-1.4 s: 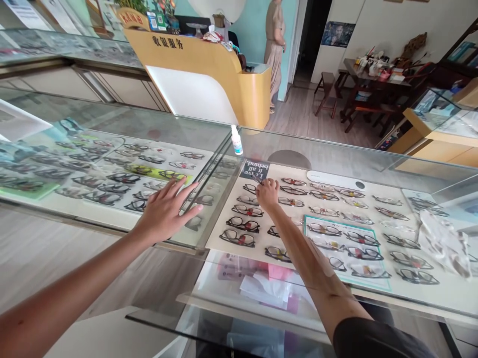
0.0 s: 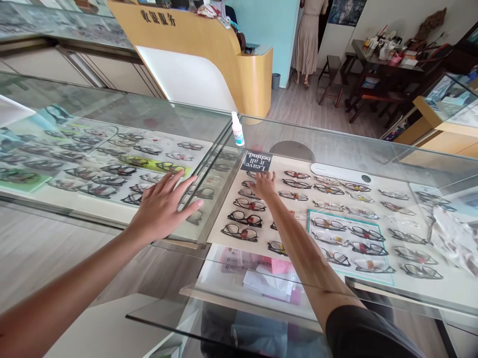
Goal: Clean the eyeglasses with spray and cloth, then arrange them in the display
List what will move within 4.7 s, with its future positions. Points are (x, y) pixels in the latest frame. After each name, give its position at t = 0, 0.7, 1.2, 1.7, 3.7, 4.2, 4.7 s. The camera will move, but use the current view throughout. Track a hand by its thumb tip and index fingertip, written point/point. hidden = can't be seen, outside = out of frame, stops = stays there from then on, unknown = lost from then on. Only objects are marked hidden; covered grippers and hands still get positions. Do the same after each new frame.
glass display case door: (254, 316) (254, 316) (254, 316) (282, 310) (320, 271) (324, 270) (324, 270)
left hand: (200, 199)/(196, 178) (201, 197)/(196, 177) (201, 192)/(197, 173) (192, 187)/(185, 176) unknown
right hand: (249, 181)/(254, 178) (218, 207)/(220, 203) (229, 282)/(234, 282) (322, 349)/(320, 293) (332, 275)/(337, 235) (336, 270)/(342, 232) (337, 268)/(343, 231)

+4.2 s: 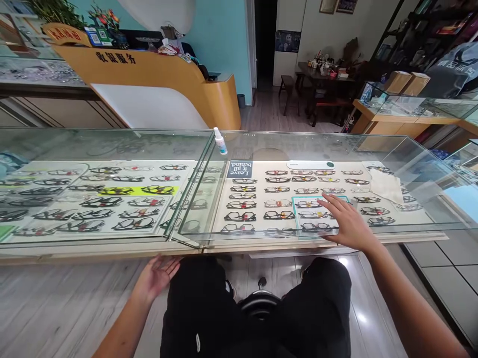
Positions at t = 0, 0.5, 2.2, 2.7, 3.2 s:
white drawer full of pink slips and plastic sleeves: hidden (102, 271) outside stops
glass display case door: (86, 246) (86, 246) hidden outside outside

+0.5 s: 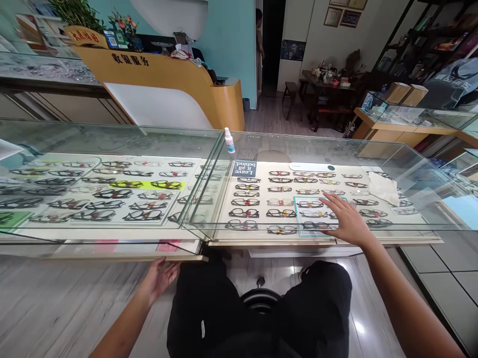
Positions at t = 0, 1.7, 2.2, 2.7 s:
white drawer full of pink slips and plastic sleeves: (123, 250) (123, 299) stops
glass display case door: (93, 242) hidden outside outside

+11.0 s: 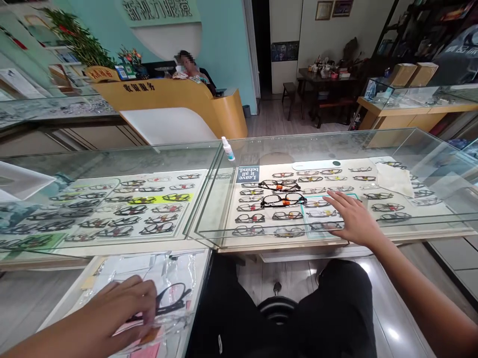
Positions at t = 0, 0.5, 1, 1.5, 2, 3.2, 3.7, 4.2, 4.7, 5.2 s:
black eyeglasses with yellow tag: (209, 213) (278, 162) (280, 164) stops
thin black eyeglasses: hidden hidden hidden hidden hidden hidden hidden hidden (208, 179) (174, 232)

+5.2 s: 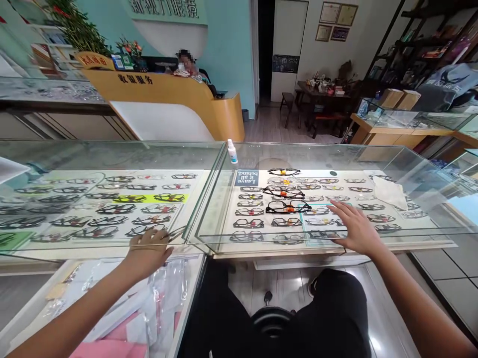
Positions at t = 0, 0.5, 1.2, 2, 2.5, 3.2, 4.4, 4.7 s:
thin black eyeglasses: (166, 237) (151, 303) (287, 155) (286, 164) stops
dark round eyeglasses with amber tag: hidden hidden hidden hidden hidden (149, 231) hidden (159, 254)
brown eyeglasses with orange tag: hidden hidden hidden hidden hidden (155, 220) hidden (160, 231)
left hand: (172, 242)/(174, 241) (134, 329)/(152, 312) (289, 164)/(280, 164) (275, 256)/(266, 260) (162, 254)/(159, 266) (144, 230)/(148, 232) unknown

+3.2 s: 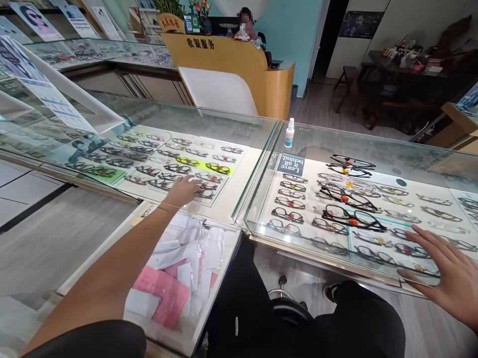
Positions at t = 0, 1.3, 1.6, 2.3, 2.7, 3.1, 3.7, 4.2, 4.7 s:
dark round eyeglasses with amber tag: (200, 194) hidden (216, 230) (297, 200) stops
brown eyeglasses with orange tag: (205, 185) hidden (213, 201) (290, 189) (291, 184) (293, 183) (294, 182) stops

